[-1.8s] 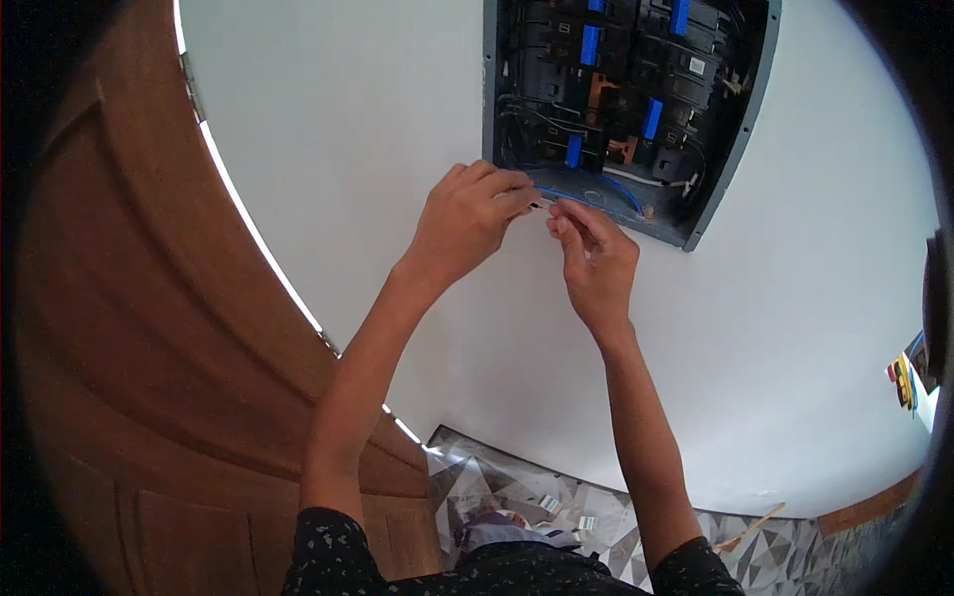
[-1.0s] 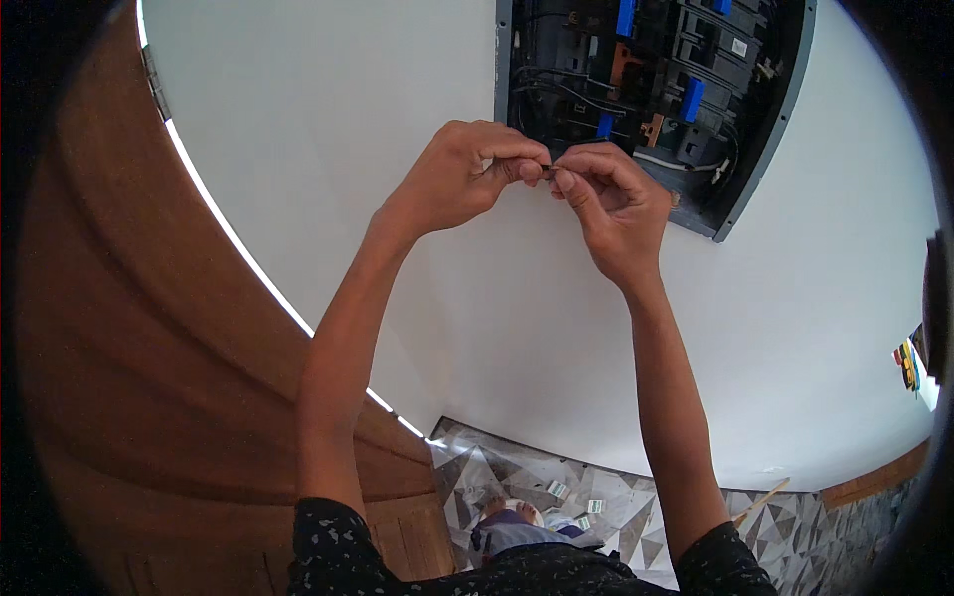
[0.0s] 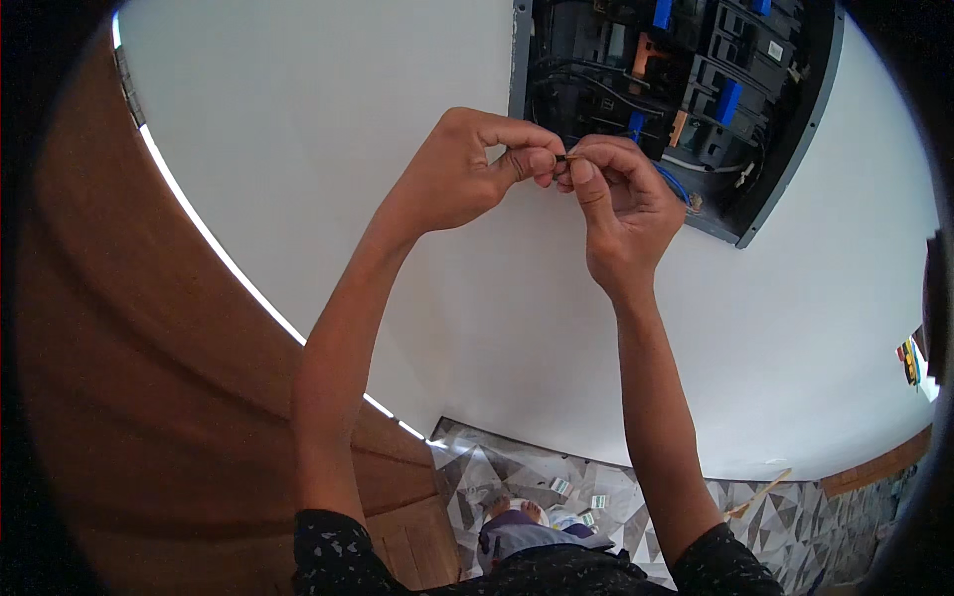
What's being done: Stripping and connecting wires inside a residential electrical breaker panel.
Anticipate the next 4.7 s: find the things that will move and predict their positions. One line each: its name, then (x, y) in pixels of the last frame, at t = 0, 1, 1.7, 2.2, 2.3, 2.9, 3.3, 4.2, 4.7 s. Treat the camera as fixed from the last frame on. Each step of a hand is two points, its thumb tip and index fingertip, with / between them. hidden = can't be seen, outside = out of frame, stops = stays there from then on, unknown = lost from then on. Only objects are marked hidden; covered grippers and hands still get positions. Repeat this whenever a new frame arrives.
black wire with stripped copper end: (562, 158) (567, 155) (554, 189) (544, 225) (543, 226) (541, 233) (540, 233) (541, 227) (538, 222)
left hand: (558, 164)/(560, 155) (558, 161)/(564, 149) (536, 189)/(544, 179) (521, 215)/(543, 217) (520, 217)/(542, 220) (503, 222)/(533, 226) (504, 221)/(530, 230) (517, 219)/(538, 221) (519, 213)/(538, 214)
right hand: (575, 161)/(576, 153) (582, 173)/(583, 150) (575, 198)/(568, 182) (565, 229)/(559, 233) (566, 234)/(560, 239) (575, 244)/(576, 252) (563, 247)/(568, 256) (564, 241)/(566, 246) (559, 227)/(549, 238)

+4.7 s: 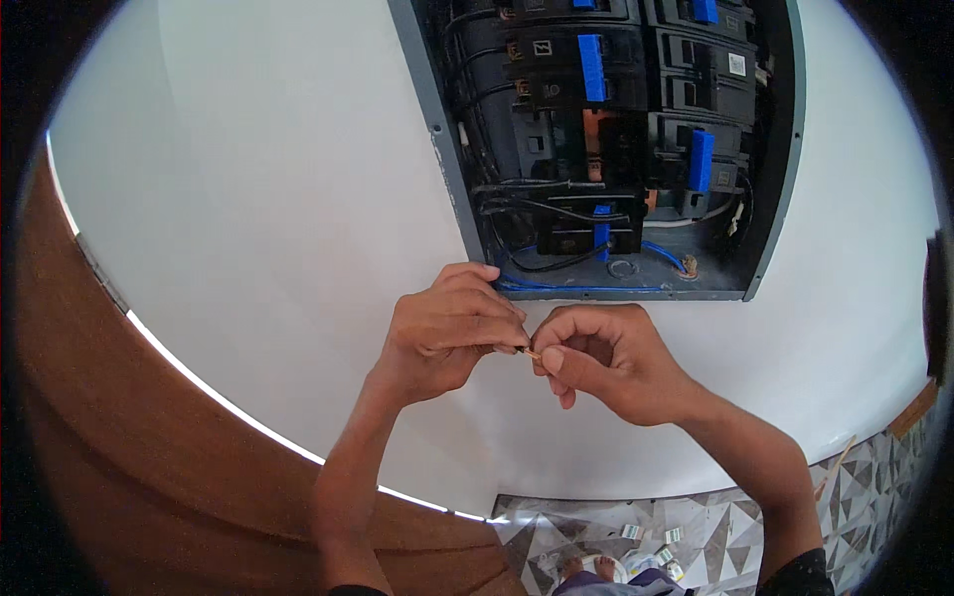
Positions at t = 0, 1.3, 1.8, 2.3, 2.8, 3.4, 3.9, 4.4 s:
black wire with stripped copper end: (523, 350) (509, 311) (506, 312) (509, 321) (516, 339) (513, 302) stops
left hand: (505, 338)/(522, 341) (509, 321)/(510, 310) (508, 323)/(513, 304) (500, 322)/(511, 318) (491, 325)/(519, 330) (515, 317)/(516, 301) (518, 307)/(521, 300) (516, 303)/(521, 292)
right hand: (542, 359)/(538, 366) (543, 310)/(529, 306) (547, 302)/(522, 305) (559, 309)/(512, 316) (561, 322)/(524, 327) (530, 327)/(526, 310) (539, 308)/(535, 300) (549, 317)/(554, 305)

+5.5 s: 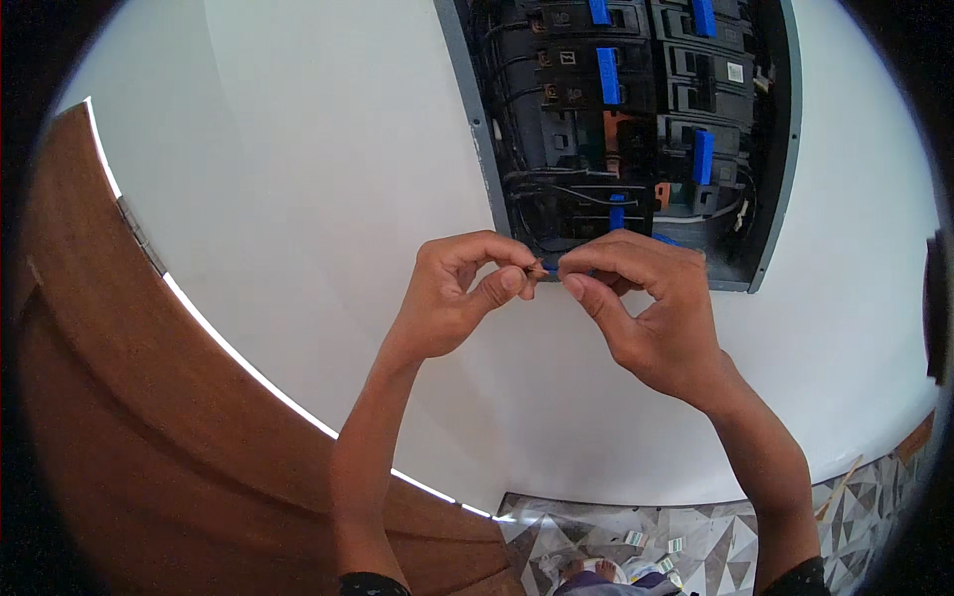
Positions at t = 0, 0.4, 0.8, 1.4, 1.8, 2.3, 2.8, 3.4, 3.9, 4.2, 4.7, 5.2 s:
black wire with stripped copper end: (531, 270) (557, 297) (537, 296) (555, 312) (535, 293) (480, 260) (475, 261) (493, 282) (498, 283) stops
left hand: (526, 276)/(534, 270) (554, 300)/(553, 288) (538, 300)/(538, 289) (548, 314)/(550, 305) (535, 302)/(534, 293) (480, 267)/(480, 254) (468, 263)/(468, 262) (488, 277)/(487, 283) (496, 284)/(492, 286) stops
right hand: (574, 284)/(572, 270) (589, 303)/(580, 301) (575, 316)/(567, 312) (572, 319)/(574, 324) (565, 311)/(553, 307) (535, 262)/(523, 246) (522, 264)/(505, 246) (533, 283)/(514, 262) (535, 286)/(515, 269) (538, 291)/(525, 275) (530, 294)/(524, 280) (536, 307)/(529, 292)

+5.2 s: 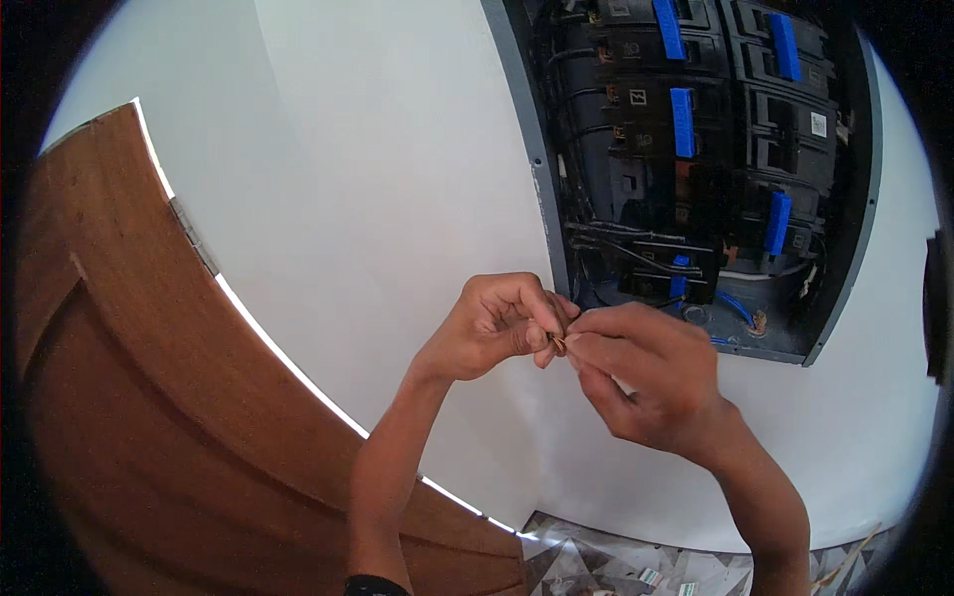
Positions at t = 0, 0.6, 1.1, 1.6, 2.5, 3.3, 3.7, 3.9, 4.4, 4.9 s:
black wire with stripped copper end: (552, 337) (558, 347) (564, 346) (567, 344) (606, 333) (609, 313) (602, 265) (618, 268) (605, 256) (611, 260)
left hand: (543, 335)/(545, 332) (554, 349)/(554, 345) (560, 343)/(564, 344) (567, 344)/(567, 347) (607, 340)/(604, 326) (595, 326)/(604, 307) (583, 287)/(586, 274) (609, 281)/(593, 275) (583, 274)/(584, 262) (616, 264)/(603, 268)
right hand: (584, 360)/(578, 347) (587, 364)/(573, 356) (594, 365)/(584, 358) (607, 355)/(594, 340) (621, 349)/(621, 334) (656, 324)/(630, 302) (660, 317)/(650, 293) (655, 299)/(643, 278) (634, 275)/(622, 260) (637, 272)/(626, 261)

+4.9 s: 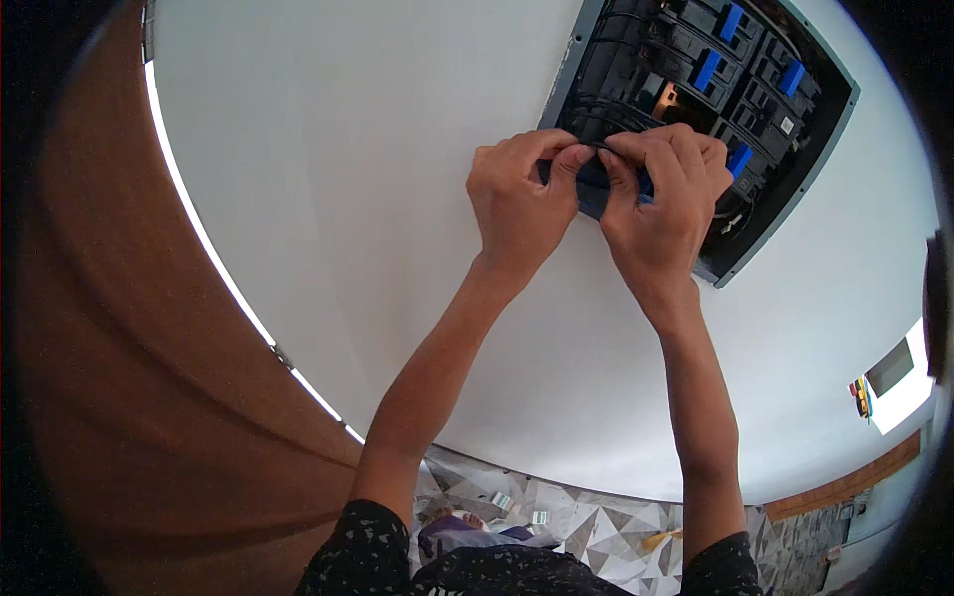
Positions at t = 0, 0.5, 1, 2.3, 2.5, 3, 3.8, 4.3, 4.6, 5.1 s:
black wire with stripped copper end: (590, 145) (593, 141) (586, 151) (575, 154) (578, 160) (578, 142) (571, 128) (579, 140) (587, 134) (580, 144)
left hand: (585, 152)/(572, 152) (561, 168)/(549, 155) (567, 155)/(553, 148) (554, 158)/(551, 146) (553, 161)/(555, 150) (552, 149)/(554, 140) (545, 140)/(553, 131) (555, 144)/(554, 141) (555, 123)/(564, 113) (552, 139)/(568, 129)
right hand: (615, 159)/(617, 145) (625, 149)/(624, 142) (603, 154)/(610, 145) (657, 187)/(667, 164) (636, 180)/(628, 156) (623, 147)/(588, 138) (596, 133)/(576, 125) (615, 147)/(585, 141) (648, 193)/(640, 179) (631, 201)/(625, 182)

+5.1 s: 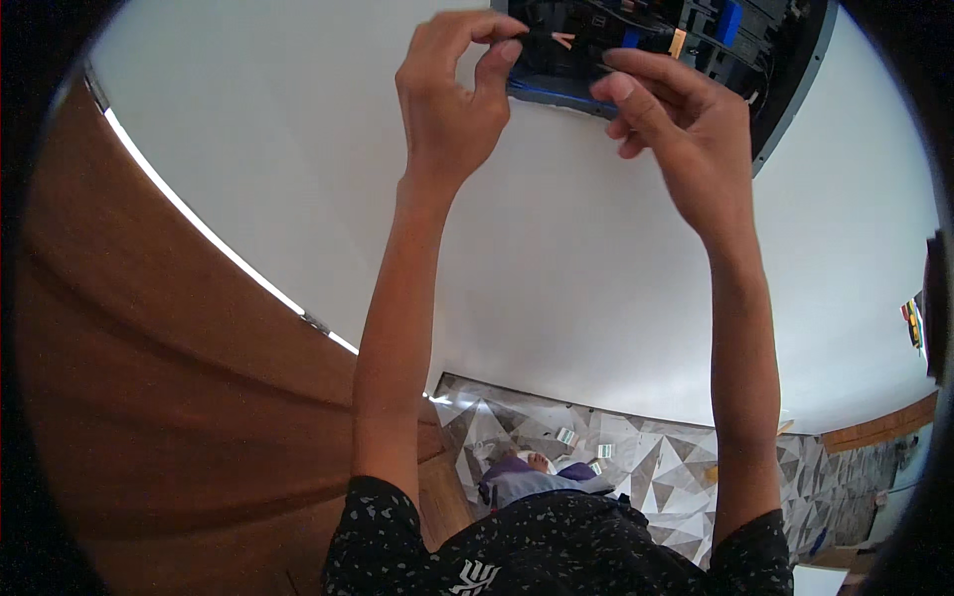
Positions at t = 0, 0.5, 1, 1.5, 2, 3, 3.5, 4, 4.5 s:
black wire with stripped copper end: (540, 34) (548, 51) (543, 50) (540, 42) (537, 44) (528, 20) (571, 7) stops
left hand: (509, 38)/(519, 22) (501, 63)/(545, 39) (517, 57)/(542, 45) (510, 51)/(544, 37) (508, 56)/(541, 40) (507, 32)/(520, 14) (540, 17)/(561, 4) (548, 18)/(569, 10) (565, 10)/(553, 0)
right hand: (611, 81)/(605, 65) (599, 65)/(568, 40) (589, 53)/(562, 37) (596, 51)/(566, 35) (578, 72)/(563, 49) (587, 59)/(583, 35) (653, 9)/outside (664, 17)/outside (661, 20)/outside

